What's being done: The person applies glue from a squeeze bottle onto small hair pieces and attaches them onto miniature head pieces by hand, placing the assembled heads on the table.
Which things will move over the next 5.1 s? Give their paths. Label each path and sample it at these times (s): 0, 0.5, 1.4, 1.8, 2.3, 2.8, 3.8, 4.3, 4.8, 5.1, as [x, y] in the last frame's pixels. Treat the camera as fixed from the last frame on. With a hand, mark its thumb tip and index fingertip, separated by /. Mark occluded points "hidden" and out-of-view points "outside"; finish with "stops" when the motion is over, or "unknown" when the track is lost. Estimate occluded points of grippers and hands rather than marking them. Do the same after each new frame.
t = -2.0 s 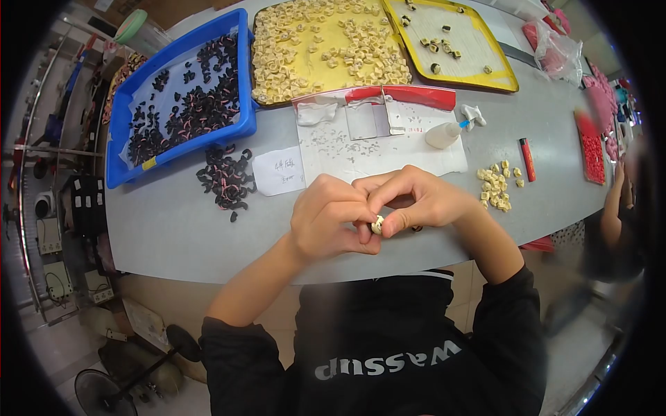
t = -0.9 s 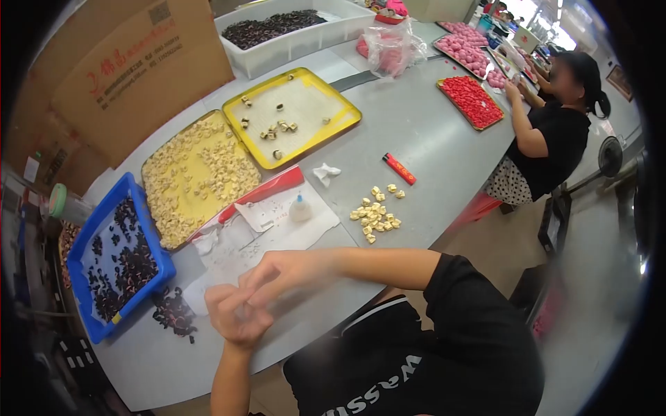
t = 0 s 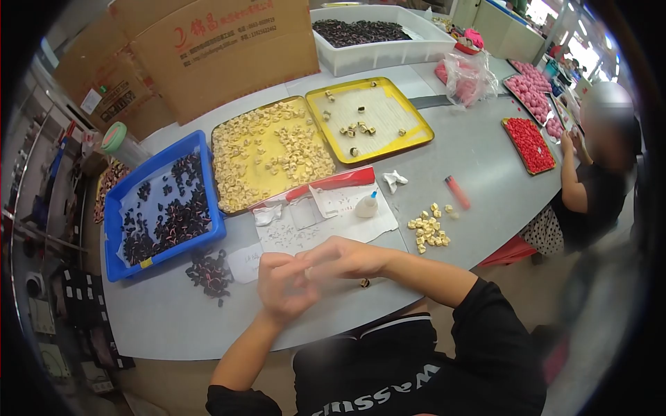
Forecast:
miniature cream head with dark hair: hidden hidden [298, 267] [303, 264] [303, 261] [304, 261] [308, 277] [316, 280] [315, 284] [310, 278]
left hand: [312, 278]/[304, 265] [312, 276]/[303, 265] [309, 268]/[290, 260] [303, 270]/[294, 259] [308, 268]/[295, 255] [306, 269]/[297, 253] [310, 278]/[298, 271] [318, 284]/[305, 277] [319, 284]/[308, 281] [310, 278]/[301, 274]
right hand: [313, 276]/[299, 284] [310, 274]/[299, 282] [308, 260]/[299, 256] [306, 250]/[300, 253] [307, 252]/[297, 264] [308, 261]/[295, 268] [309, 279]/[308, 287] [321, 291]/[310, 284] [320, 295]/[313, 287] [310, 250]/[313, 268]

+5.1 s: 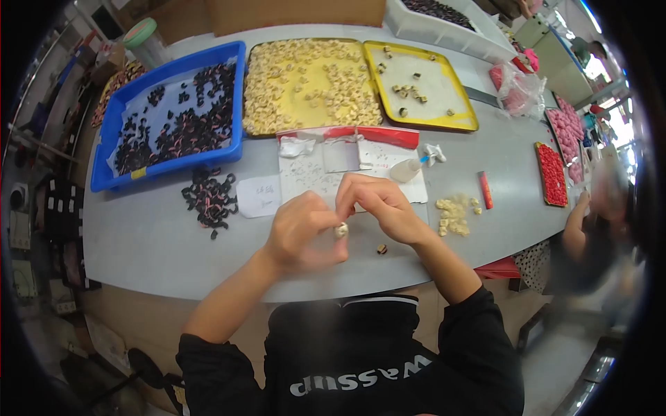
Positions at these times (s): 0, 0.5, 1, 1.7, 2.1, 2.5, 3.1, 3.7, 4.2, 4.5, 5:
miniature cream head with dark hair: [341, 230] [348, 229] stops
left hand: [337, 229]/[337, 222] [344, 237]/[344, 224] [351, 236]/[347, 226] [346, 218]/[340, 216] [239, 190]/[235, 190] [219, 244]/[213, 229] [229, 248]/[218, 228] [227, 248]/[214, 229] [225, 247]/[214, 228] [219, 246]/[205, 234] [219, 243]/[214, 238]
right hand: [354, 196]/[346, 219] [494, 277]/[442, 251] unknown

